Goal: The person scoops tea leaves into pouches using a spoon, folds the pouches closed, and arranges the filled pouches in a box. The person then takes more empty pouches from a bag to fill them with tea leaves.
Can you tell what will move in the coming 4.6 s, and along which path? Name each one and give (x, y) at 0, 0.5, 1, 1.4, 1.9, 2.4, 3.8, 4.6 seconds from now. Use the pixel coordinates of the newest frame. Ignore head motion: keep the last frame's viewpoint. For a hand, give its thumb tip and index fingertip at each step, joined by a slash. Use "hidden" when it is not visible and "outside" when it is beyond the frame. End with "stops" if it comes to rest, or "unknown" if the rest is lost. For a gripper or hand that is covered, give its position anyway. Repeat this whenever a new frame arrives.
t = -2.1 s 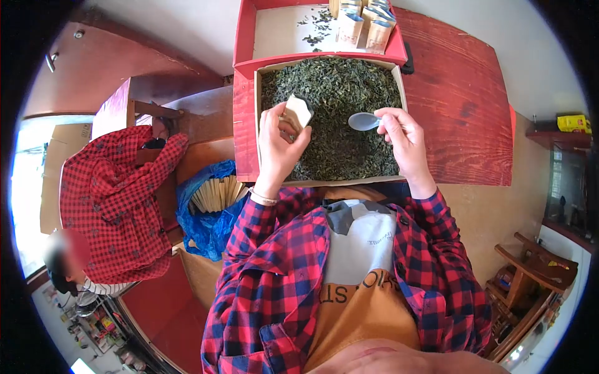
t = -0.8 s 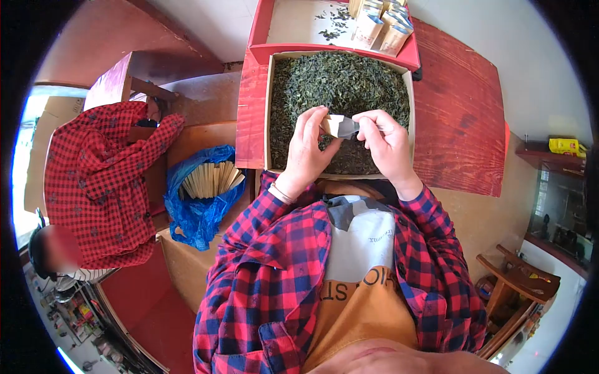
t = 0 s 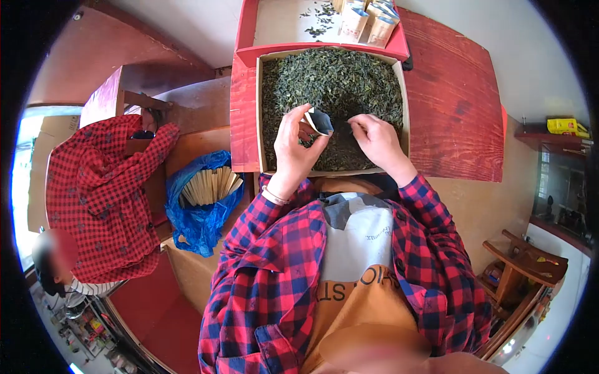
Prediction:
clear plastic spoon: (347, 122) (362, 107) (359, 102) (346, 129) (357, 109) (353, 130) (347, 125) (344, 109)
right hand: (354, 125)/(352, 121) (384, 100)/(372, 101) (375, 111)/(372, 101) (356, 124)/(355, 122) (383, 109)/(371, 104) (364, 124)/(363, 123) (355, 126)/(354, 124) (362, 121)/(359, 110)

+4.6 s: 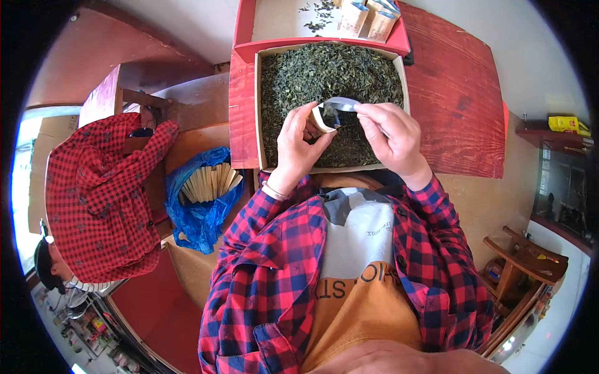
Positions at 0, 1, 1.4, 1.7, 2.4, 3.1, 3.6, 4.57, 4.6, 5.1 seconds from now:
clear plastic spoon: (344, 105) (360, 104) (359, 96) (348, 120) (355, 105) (330, 117) (340, 109) (336, 120) (336, 119) (342, 115)
right hand: (363, 117)/(359, 106) (387, 97)/(375, 96) (378, 107)/(375, 97) (357, 121)/(356, 120) (382, 104)/(370, 100) (343, 129)/(340, 121) (353, 122)/(353, 112) (343, 126)/(341, 117) (345, 125)/(344, 116) (354, 119)/(352, 110)

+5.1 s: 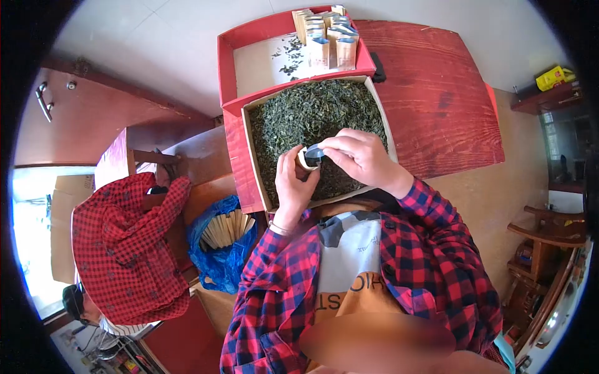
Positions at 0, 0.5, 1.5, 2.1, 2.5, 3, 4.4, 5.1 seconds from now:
clear plastic spoon: (315, 151) (310, 157) (320, 142) (314, 149) (304, 155) (352, 150) hidden hidden
foil-lined kraft paper pouch: (307, 159) (306, 161) (307, 159) (305, 159) (306, 159) (302, 159) (353, 60) (347, 56)
left hand: (315, 170)/(301, 146) (315, 170)/(302, 146) (310, 171)/(296, 146) (314, 167)/(297, 143) (313, 169)/(298, 144) (316, 176)/(308, 151) (298, 176)/(278, 156) (298, 176)/(287, 161)
right hand: (327, 152)/(323, 145) (316, 167)/(315, 161) (336, 141)/(330, 134) (330, 150)/(325, 142) (316, 166)/(309, 156) (358, 115)/(347, 128) (372, 59)/(372, 51) (356, 52)/(356, 49)

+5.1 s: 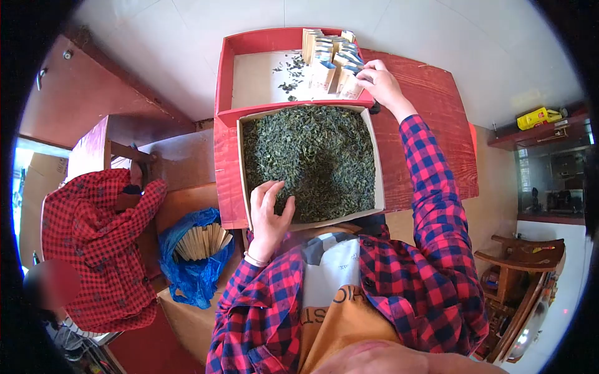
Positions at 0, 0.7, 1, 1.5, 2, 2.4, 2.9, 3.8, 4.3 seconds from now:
clear plastic spoon: hidden hidden (440, 275) (409, 279) (397, 277) hidden hidden (351, 217) (366, 199)
left hand: (290, 200)/(282, 183) (291, 199)/(287, 189) (290, 200)/(288, 193) (289, 200)/(287, 194) (288, 198)/(286, 194) (287, 196)/(286, 192) (289, 195)/(288, 191) (287, 223)/(283, 220) (196, 258)/(195, 259)
right hand: (360, 82)/(360, 79) (413, 255)/(396, 256) (447, 339)/(453, 338) (420, 353)/(444, 350) (409, 354)/(429, 342) (411, 347)/(425, 337) (419, 339)/(434, 328) (373, 243)/(361, 227) (374, 170)/(360, 173)

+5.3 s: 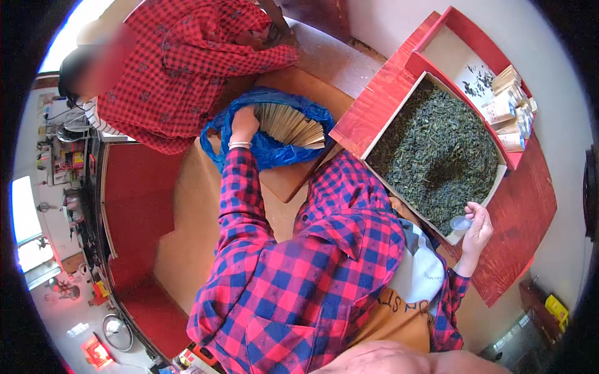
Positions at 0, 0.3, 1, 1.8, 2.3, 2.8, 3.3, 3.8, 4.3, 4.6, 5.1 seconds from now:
clear plastic spoon: (461, 223) (459, 220) (456, 220) (457, 216) (459, 215) (464, 201) (484, 196) (471, 189) (462, 185) stops
foil-lined kraft paper pouch: hidden hidden hidden (278, 118) (440, 136) (428, 138) (433, 161) (434, 169) stops
flat kraft paper pouch: hidden hidden hidden (275, 100) (431, 121) (432, 123) (430, 131) stops
left hand: (256, 114)/(253, 110) (259, 115)/(256, 104) (252, 107)/(251, 109) (252, 114)/(255, 110) (417, 132)/(415, 125) (422, 159)/(420, 128) (430, 178)/(438, 149) (429, 179)/(440, 153) (429, 181)/(446, 155) (434, 178)/(447, 151) (434, 181)/(446, 154)
right hand: (482, 209)/(470, 205) (480, 204)/(468, 202) (475, 202)/(465, 200) (476, 205)/(466, 200) (478, 208)/(469, 204) (474, 205)/(470, 202) (492, 215)/(492, 205) (471, 205)/(477, 198) (486, 193)/(472, 185) (465, 192)/(466, 187) (481, 190)/(471, 187)

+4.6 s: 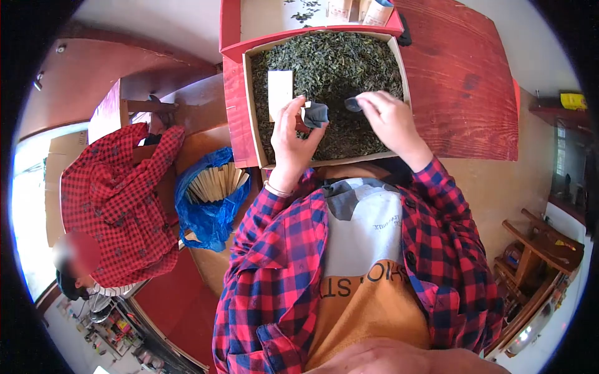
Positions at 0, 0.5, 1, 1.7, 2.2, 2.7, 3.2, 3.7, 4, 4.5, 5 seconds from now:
clear plastic spoon: (355, 104) (354, 102) (342, 98) (355, 106) (342, 98) (349, 121) (346, 98) (353, 103) (346, 124) (350, 95) (350, 95)
right hand: (364, 103)/(362, 98) (374, 87)/(364, 93) (361, 114)/(357, 102) (370, 93)/(363, 97) (364, 112)/(359, 101) (351, 114)/(349, 113) (373, 98)/(362, 91) (366, 102)/(363, 96) (354, 114)/(352, 116) (379, 92)/(367, 87) (367, 101)/(362, 92)

